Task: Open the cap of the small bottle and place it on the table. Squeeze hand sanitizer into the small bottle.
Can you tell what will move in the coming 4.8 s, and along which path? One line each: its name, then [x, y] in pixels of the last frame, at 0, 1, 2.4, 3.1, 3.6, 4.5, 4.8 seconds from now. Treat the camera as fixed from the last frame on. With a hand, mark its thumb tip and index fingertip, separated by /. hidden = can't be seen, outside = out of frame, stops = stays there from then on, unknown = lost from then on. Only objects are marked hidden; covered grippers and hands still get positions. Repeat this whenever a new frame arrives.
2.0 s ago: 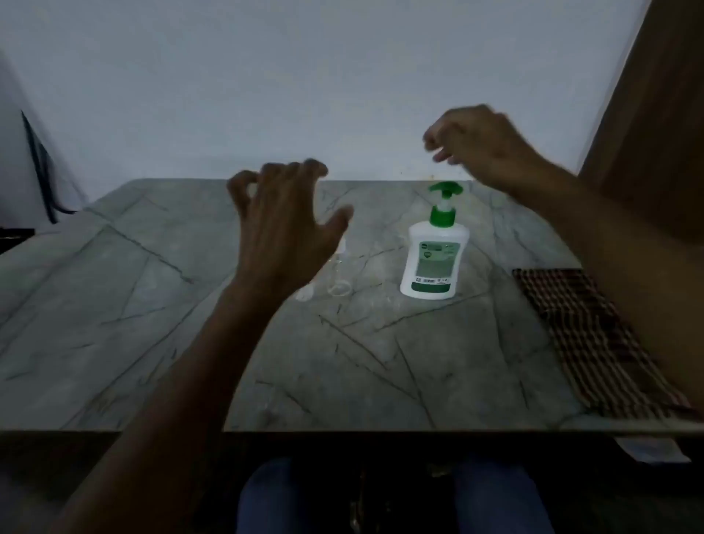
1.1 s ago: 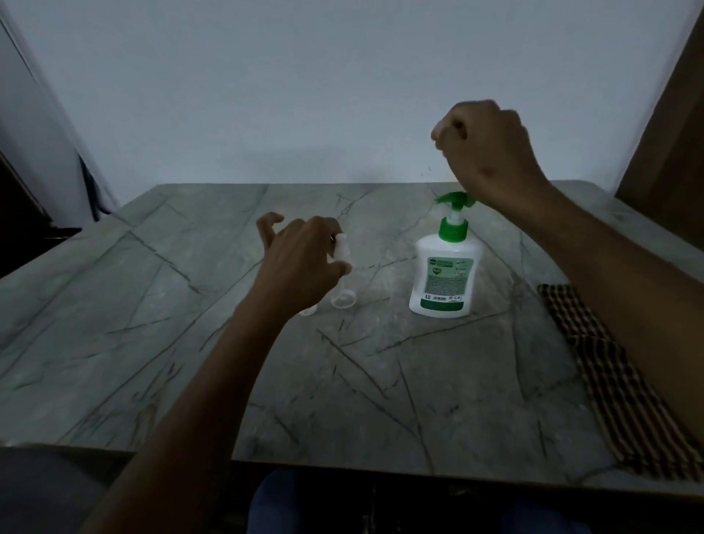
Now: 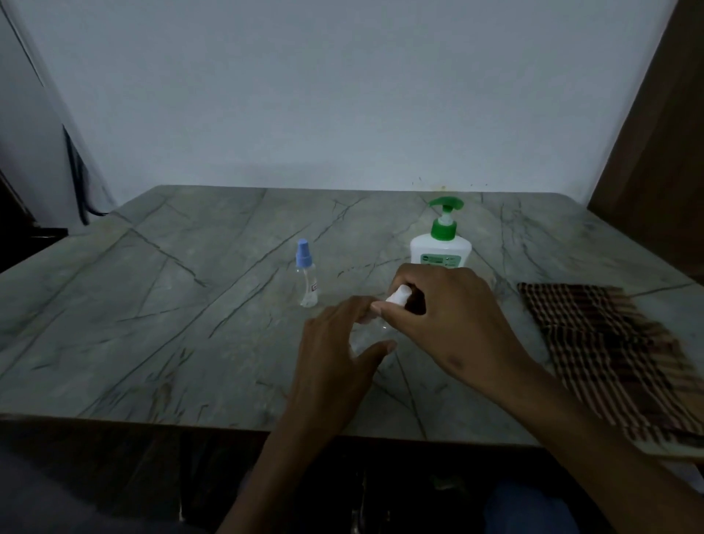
small clear plastic bottle: [368, 334] [370, 338] [375, 328] [370, 330] [366, 294] [398, 235] [397, 235]
white spray cap with tube: [398, 297] [401, 308] [560, 307] [589, 354] stops
left hand: [396, 342]/[383, 308] [393, 344]/[381, 312] [392, 341]/[380, 309] [391, 342]/[377, 309] [393, 295]/[383, 272] [412, 239]/[398, 209] [413, 236]/[399, 216]
right hand: [374, 302]/[394, 302] [412, 318]/[389, 320] [537, 307]/[534, 297] [577, 351]/[584, 344] [517, 199]/[514, 205] [424, 168]/[420, 188] [420, 177]/[418, 196]

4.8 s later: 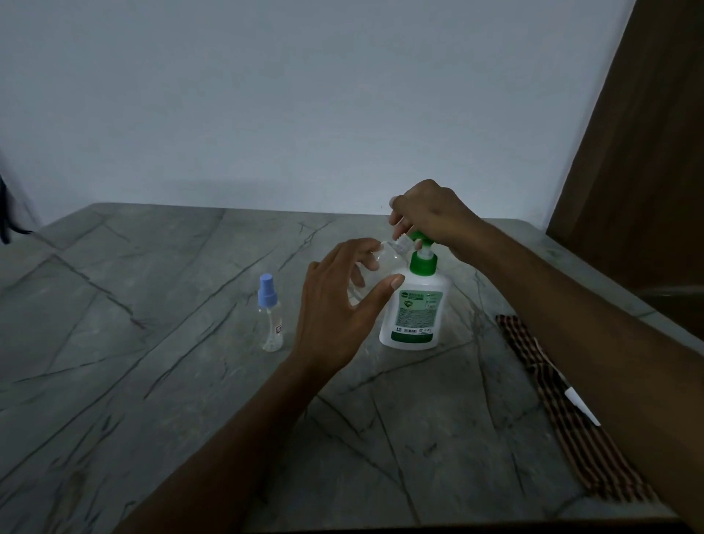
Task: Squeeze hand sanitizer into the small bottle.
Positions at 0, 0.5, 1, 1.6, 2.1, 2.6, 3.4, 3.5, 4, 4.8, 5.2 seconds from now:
left hand: [394, 271]/[377, 249] [397, 268]/[383, 242] [393, 267]/[380, 240] [382, 275]/[378, 257] [380, 274]/[372, 252] [380, 274]/[372, 252] [380, 276]/[369, 251] stops
right hand: [396, 205]/[395, 225] [387, 212]/[385, 235] [397, 215]/[389, 237] [398, 209]/[398, 231] [397, 207]/[398, 223] [397, 213]/[396, 227] [395, 212]/[397, 223] [395, 214]/[397, 226] [394, 212]/[399, 225] [393, 222]/[397, 232] [395, 225]/[397, 233]

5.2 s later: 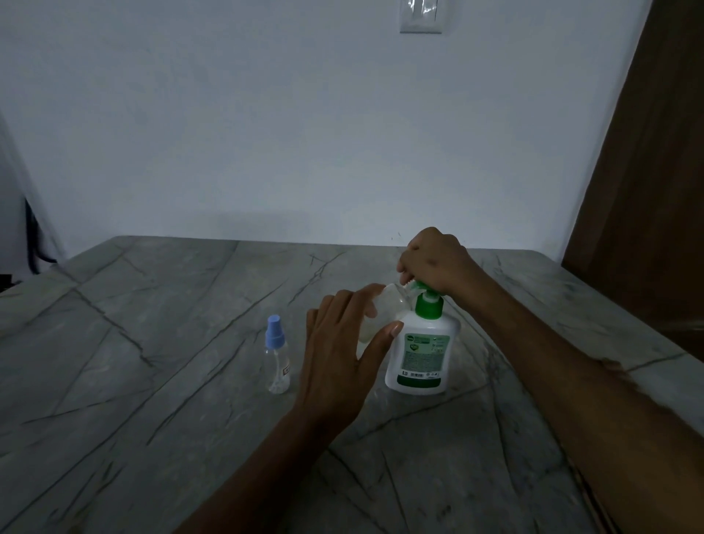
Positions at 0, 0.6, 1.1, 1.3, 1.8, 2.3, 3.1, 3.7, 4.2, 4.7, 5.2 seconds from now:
right hand: [404, 262]/[406, 269] [406, 257]/[406, 264] [407, 252]/[405, 261] [406, 258]/[403, 265] [405, 253]/[403, 260] [404, 252]/[406, 262] [399, 249]/[404, 261] [401, 261]/[407, 268] [401, 254]/[407, 264] [403, 245]/[413, 258] [404, 247]/[408, 256]

